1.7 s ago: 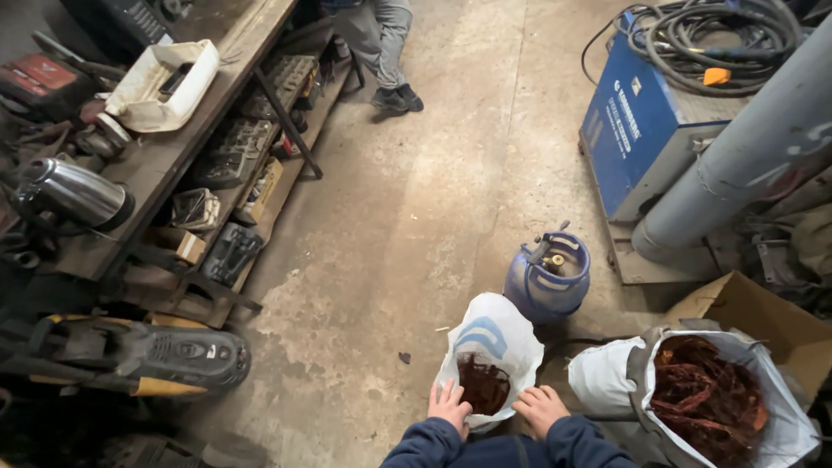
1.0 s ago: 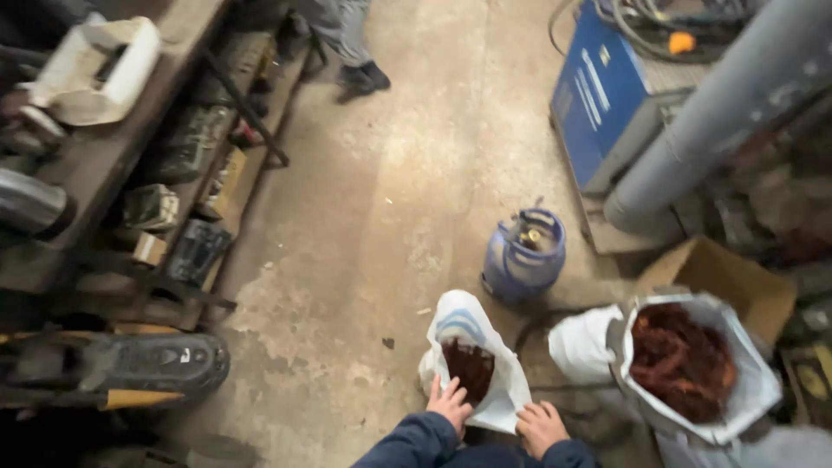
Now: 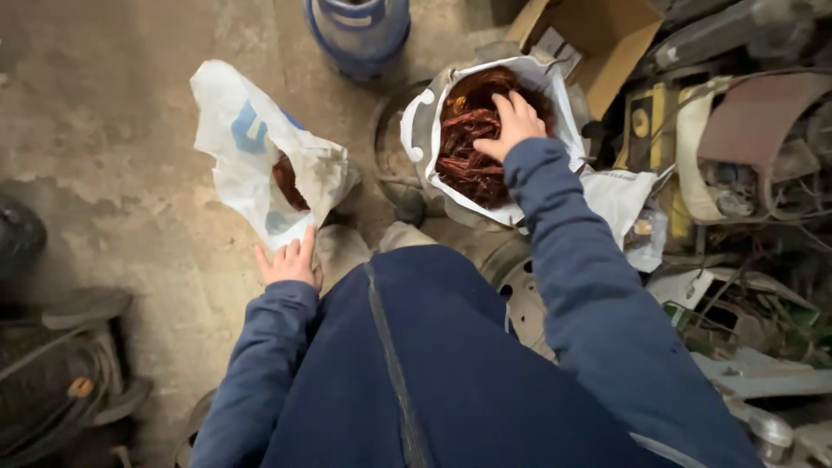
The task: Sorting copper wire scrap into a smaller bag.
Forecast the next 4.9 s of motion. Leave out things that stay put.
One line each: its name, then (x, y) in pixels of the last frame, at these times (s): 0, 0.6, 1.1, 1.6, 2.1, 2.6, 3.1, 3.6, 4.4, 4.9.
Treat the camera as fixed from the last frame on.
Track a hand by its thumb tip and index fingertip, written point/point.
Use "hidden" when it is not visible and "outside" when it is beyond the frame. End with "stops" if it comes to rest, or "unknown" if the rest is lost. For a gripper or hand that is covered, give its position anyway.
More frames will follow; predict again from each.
small white sack with blue logo: (270, 159) (263, 175) (290, 196) (281, 186) (263, 185) (270, 187) (269, 198) (251, 198) (247, 192) (239, 192)
small clump of copper wire: hidden hidden hidden hidden hidden hidden (491, 116) (511, 137) hidden hidden
left hand: (315, 270)/(311, 225) (325, 274)/(318, 235) (314, 280)/(307, 241) (282, 254)/(287, 241) (306, 263)/(301, 225) (315, 270)/(293, 245) (302, 260)/(280, 234) (212, 232)/(167, 218) (201, 245)/(176, 220) (214, 230)/(179, 213)
right hand: (477, 146)/(494, 101) (526, 90)/(528, 82) (329, 205)/(340, 179) (346, 255)/(348, 248) (477, 137)/(479, 126) (453, 103)/(446, 88) (504, 124)/(498, 109) (528, 138)/(538, 129) (263, 230)/(267, 196) (293, 249)/(293, 229)

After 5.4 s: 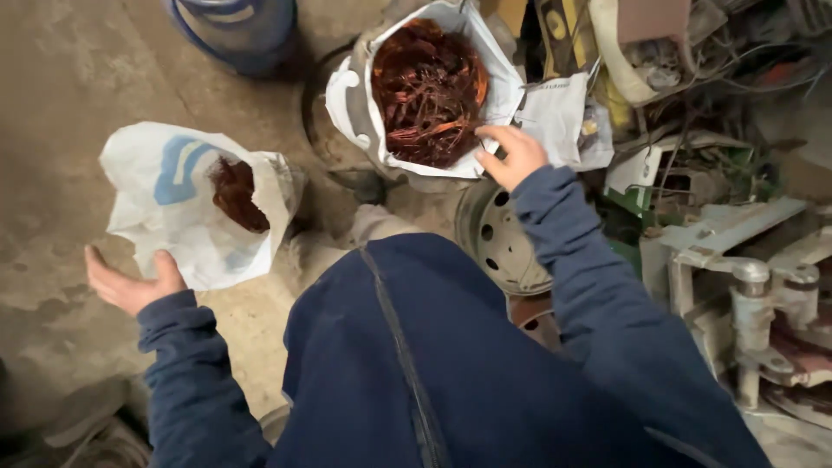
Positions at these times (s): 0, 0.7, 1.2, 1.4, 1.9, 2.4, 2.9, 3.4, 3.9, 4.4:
bunch of copper wire with orange coil: hidden hidden hidden hidden (473, 62) (477, 57) (490, 71) (472, 60) (418, 70) (405, 101)
left hand: (172, 251)/(104, 245) (359, 210)/(339, 179) (421, 134)/(414, 101) (446, 83)/(439, 39) (444, 53)/(408, 26) (461, 94)/(440, 78) (448, 54)/(419, 48) (473, 84)/(463, 76) (434, 86)/(422, 70) (421, 120)/(410, 106)
right hand: (476, 159)/(476, 134) (467, 133)/(479, 57) (506, 69)/(537, 35) (505, 74)/(530, 57) (488, 63)/(530, 49) (472, 116)/(519, 68) (492, 90)/(503, 66) (486, 89)/(486, 67) (500, 73)/(492, 57) (482, 48)/(478, 33)

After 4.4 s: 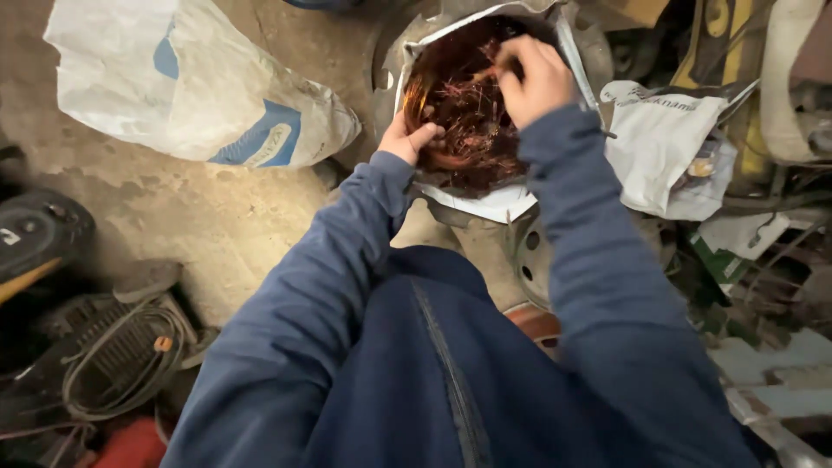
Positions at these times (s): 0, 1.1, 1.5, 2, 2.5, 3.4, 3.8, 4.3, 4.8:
bunch of copper wire with orange coil: (422, 97) (426, 87) (432, 106) (440, 102) (452, 115) (458, 115) (436, 112) (428, 104) (427, 118)
left hand: (433, 125)/(428, 102) (424, 112)/(422, 84) (432, 135)/(429, 102) (452, 125)/(451, 98) (465, 113)/(462, 83) (474, 166)/(446, 98) (441, 112)/(435, 86) (433, 104)/(430, 72) (434, 136)/(427, 92)
right hand: (507, 76)/(506, 58) (512, 132)/(522, 97) (592, 134)/(605, 116) (458, 122)/(458, 87) (468, 147)/(491, 84) (481, 121)/(477, 125) (495, 187)/(500, 146) (470, 184)/(467, 171) (552, 159)/(547, 140)

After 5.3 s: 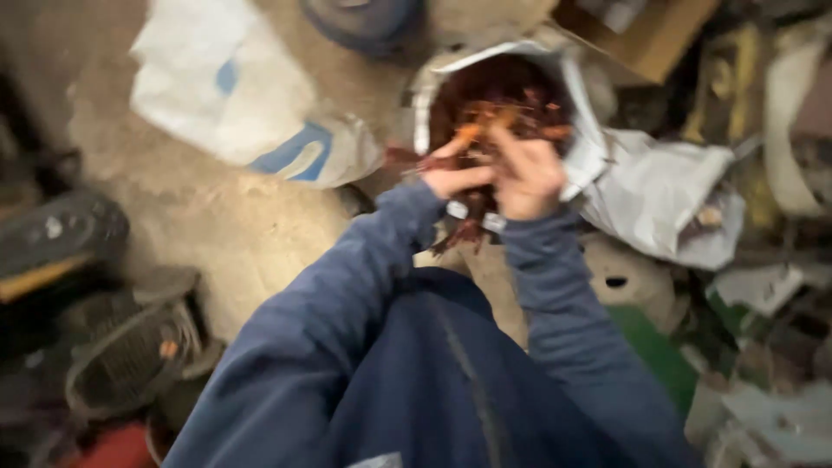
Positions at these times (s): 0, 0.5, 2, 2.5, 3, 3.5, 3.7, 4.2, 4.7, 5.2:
small white sack with blue logo: (247, 97) (247, 97) (261, 142) (288, 161) (292, 153) (296, 149) (288, 133) (266, 112) (252, 105) (262, 115)
bunch of copper wire with orange coil: (465, 156) (281, 126) (224, 135) hidden hidden hidden hidden hidden hidden hidden
left hand: (487, 172)/(493, 136) (293, 123)/(310, 125) (218, 131)/(203, 117) (192, 130)/(160, 116) (211, 159)/(193, 137) (302, 199)/(307, 198) (296, 196)/(300, 198) (283, 212)/(283, 209) (211, 156)/(194, 148) (190, 131)/(155, 100)
right hand: (502, 161)/(500, 130) (501, 77)/(498, 69) (295, 186)/(299, 186) (341, 197)/(340, 195) (352, 175)/(346, 169) (344, 176)/(350, 169) (297, 158)/(310, 136) (255, 116)/(293, 111) (296, 142)/(315, 139) (321, 147)/(335, 151)

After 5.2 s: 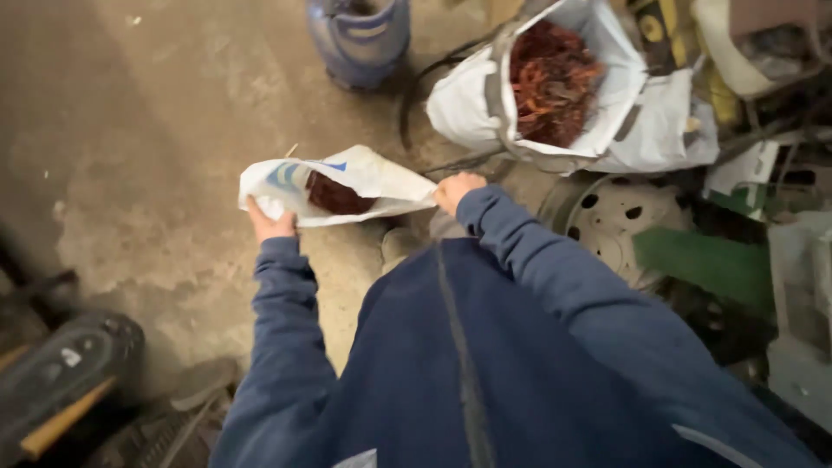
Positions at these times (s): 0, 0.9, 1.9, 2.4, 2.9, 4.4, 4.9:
small white sack with blue logo: (335, 186) (401, 183) (410, 172) (426, 164) (444, 141) (500, 150) (500, 150)
left hand: (292, 214)/(254, 194) (377, 238)/(342, 198) (474, 235)/(480, 198) (481, 214)/(475, 191) (510, 205)/(500, 189) (648, 129)/(637, 109) (643, 125)/(630, 111)
right hand: (434, 196)/(441, 197) (444, 161)/(447, 159) (570, 107)/(585, 87) (659, 55)/(657, 28) (598, 35)/outside (610, 73)/(610, 42) (695, 54)/(691, 43)

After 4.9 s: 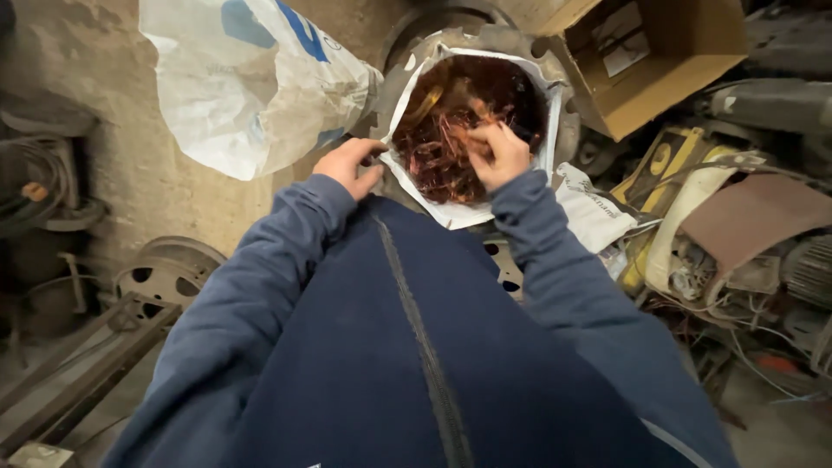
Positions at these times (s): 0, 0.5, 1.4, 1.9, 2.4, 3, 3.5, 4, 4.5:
small white sack with blue logo: (257, 81) (257, 81) (257, 81) (245, 75) (265, 38) (263, 59) (259, 64) (256, 64) (287, 52)
tangled reddish copper wire bundle: (465, 133) (491, 147) (553, 120) (576, 112) (558, 118) (530, 123) (530, 107) (220, 1) (275, 53)
left hand: (380, 170)/(384, 148) (382, 166)/(384, 144) (339, 150)/(337, 127) (294, 135)/(289, 112) (298, 136)/(286, 84) (308, 169)/(320, 117) (304, 177)/(314, 128) (309, 194)/(317, 142) (308, 190)/(302, 151)
right hand: (472, 143)/(474, 129) (496, 165)/(501, 154) (544, 132)/(573, 127) (566, 125)/(604, 124) (573, 136)/(591, 141) (525, 142)/(549, 140) (536, 132)/(562, 131) (280, 18)/(292, 4) (291, 41)/(295, 24)

